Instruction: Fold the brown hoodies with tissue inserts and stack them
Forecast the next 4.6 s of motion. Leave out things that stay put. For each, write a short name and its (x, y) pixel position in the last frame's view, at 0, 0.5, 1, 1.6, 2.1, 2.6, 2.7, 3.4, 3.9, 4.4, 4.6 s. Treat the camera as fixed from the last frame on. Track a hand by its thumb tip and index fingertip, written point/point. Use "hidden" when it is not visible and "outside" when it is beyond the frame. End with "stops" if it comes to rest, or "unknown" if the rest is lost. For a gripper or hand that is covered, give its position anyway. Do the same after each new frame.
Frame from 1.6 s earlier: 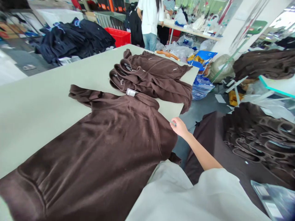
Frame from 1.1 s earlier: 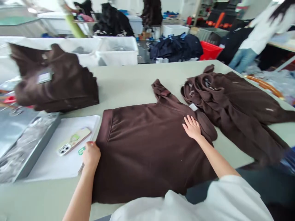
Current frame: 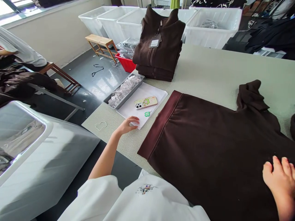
white tissue sheet: (142, 106) (142, 106) (142, 106) (142, 106) (142, 106) (142, 104) (142, 104) (145, 102) (201, 91) (242, 119) (228, 128)
left hand: (138, 126)/(139, 124) (141, 128)/(141, 125) (141, 126)/(140, 126) (141, 126)/(141, 126) (140, 128)/(141, 126) (141, 124)/(141, 123) (141, 123)/(141, 122) (133, 110)/(137, 107) (171, 104)/(184, 99) (199, 156)/(200, 161) (196, 151)/(194, 153)
right hand: (269, 164)/(277, 154) (269, 163)/(276, 154) (269, 163)/(275, 155) (268, 162)/(275, 155) (269, 163)/(276, 154) (268, 162)/(275, 155) (268, 162)/(274, 155) (269, 163)/(273, 157) (229, 144)/(238, 131) (272, 144)/(287, 123) (252, 139)/(251, 135)

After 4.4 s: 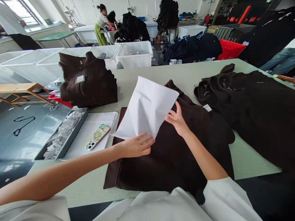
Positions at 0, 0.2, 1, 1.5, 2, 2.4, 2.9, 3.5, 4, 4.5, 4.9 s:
brown zip hoodie: (171, 150) (171, 150) (171, 150) (171, 150) (171, 150) (171, 150) (171, 150) (170, 153) (163, 147) (167, 150) (168, 137)
white tissue sheet: (147, 110) (154, 118) (160, 132) (162, 133) (161, 130) stops
small white packet: hidden hidden hidden hidden hidden (117, 128) (158, 129) stops
left hand: (147, 149)/(150, 152) (149, 147)/(150, 149) (141, 144)/(144, 144) (109, 143)/(110, 144) (74, 132)/(74, 132) (116, 124)/(116, 126) (148, 168)/(151, 155) (132, 172)/(139, 171) (146, 140)/(148, 142) (137, 144)/(140, 143) (117, 139)/(114, 141)
right hand: (167, 116)/(175, 100) (173, 116)/(174, 114) (173, 131)/(173, 126) (162, 132)/(163, 125) (162, 133)/(164, 125) (161, 132)/(163, 125) (172, 132)/(173, 126) (171, 132)/(172, 126) (204, 195)/(202, 197) (242, 201)/(248, 204) (195, 124)/(197, 120)

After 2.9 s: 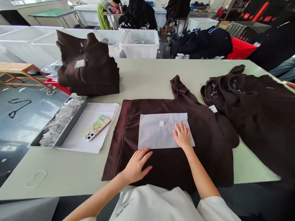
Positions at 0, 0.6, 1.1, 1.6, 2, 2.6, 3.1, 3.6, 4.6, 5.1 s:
brown zip hoodie: (171, 151) (172, 151) (165, 145) (169, 148) (171, 134) (172, 133) (171, 132) (170, 139) (166, 140) (166, 143)
left hand: (149, 164)/(153, 152) (133, 167)/(140, 167) (148, 136)/(150, 138) (140, 139)/(142, 139) (119, 132)/(116, 134) (114, 137)/(114, 140) (116, 134)/(115, 137) (110, 144)/(107, 145) (144, 110)/(140, 104) (128, 125)/(136, 124)
right hand: (175, 131)/(176, 124) (174, 130)/(175, 124) (202, 195)/(199, 197) (242, 206)/(246, 208) (202, 124)/(203, 121) (179, 125)/(184, 131) (178, 125)/(181, 129) (177, 131)/(180, 136) (172, 131)/(170, 124) (174, 109)/(172, 109)

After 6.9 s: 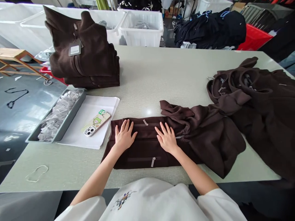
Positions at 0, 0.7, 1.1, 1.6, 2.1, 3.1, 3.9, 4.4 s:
brown zip hoodie: (171, 142) (164, 141) (167, 141) (171, 142) (167, 139) (166, 142) (170, 146) (168, 141)
left hand: (137, 130)/(134, 121) (146, 125)/(146, 116) (146, 125)/(146, 117) (157, 149)/(144, 123) (152, 138)/(147, 135) (122, 175)/(126, 160) (113, 165)/(107, 153) (99, 152)/(102, 153)
right hand: (158, 135)/(155, 127) (189, 134)/(189, 128) unknown

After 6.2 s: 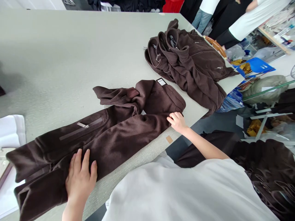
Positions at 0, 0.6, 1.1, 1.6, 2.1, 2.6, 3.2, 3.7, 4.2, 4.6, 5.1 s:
brown zip hoodie: (118, 135) (125, 131) (120, 133) (123, 135) (120, 129) (123, 134) (127, 130) (127, 128) (124, 132) (116, 136) (119, 129)
left hand: (96, 162)/(88, 149) (79, 164)/(67, 154) (81, 159)/(70, 150) (123, 130)/(128, 126) (87, 97)/(87, 87) (86, 141)/(78, 135) (63, 155)/(68, 152) (36, 132)/(29, 137) (14, 156)/outside (141, 118)/(140, 111) (139, 124)/(138, 112)
right hand: (171, 119)/(167, 120) (140, 124)/(130, 119) (140, 127)/(139, 129) (132, 129)/(136, 130) (142, 135)/(138, 136) (139, 88)/(132, 83) (155, 92)/(153, 91) (139, 122)/(135, 113) (143, 115)/(137, 114) (147, 107)/(138, 103) (163, 91)/(159, 91)

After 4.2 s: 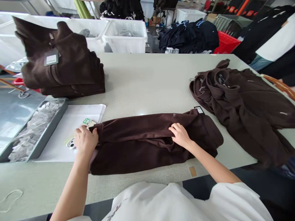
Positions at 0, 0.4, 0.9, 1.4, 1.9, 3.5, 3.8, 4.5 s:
brown zip hoodie: (154, 142) (148, 142) (151, 137) (162, 143) (155, 140) (153, 136) (111, 146) (141, 136)
left hand: (96, 128)/(88, 126) (173, 136)/(173, 130) (168, 141)/(171, 129) (166, 135)/(165, 131) (124, 135)/(125, 129) (168, 125)/(168, 116) (126, 131)/(128, 120) unknown
right hand: (174, 134)/(169, 131) (180, 128)/(174, 122) (199, 119)/(195, 117) (170, 134)/(167, 132) (168, 126)/(167, 128) unknown

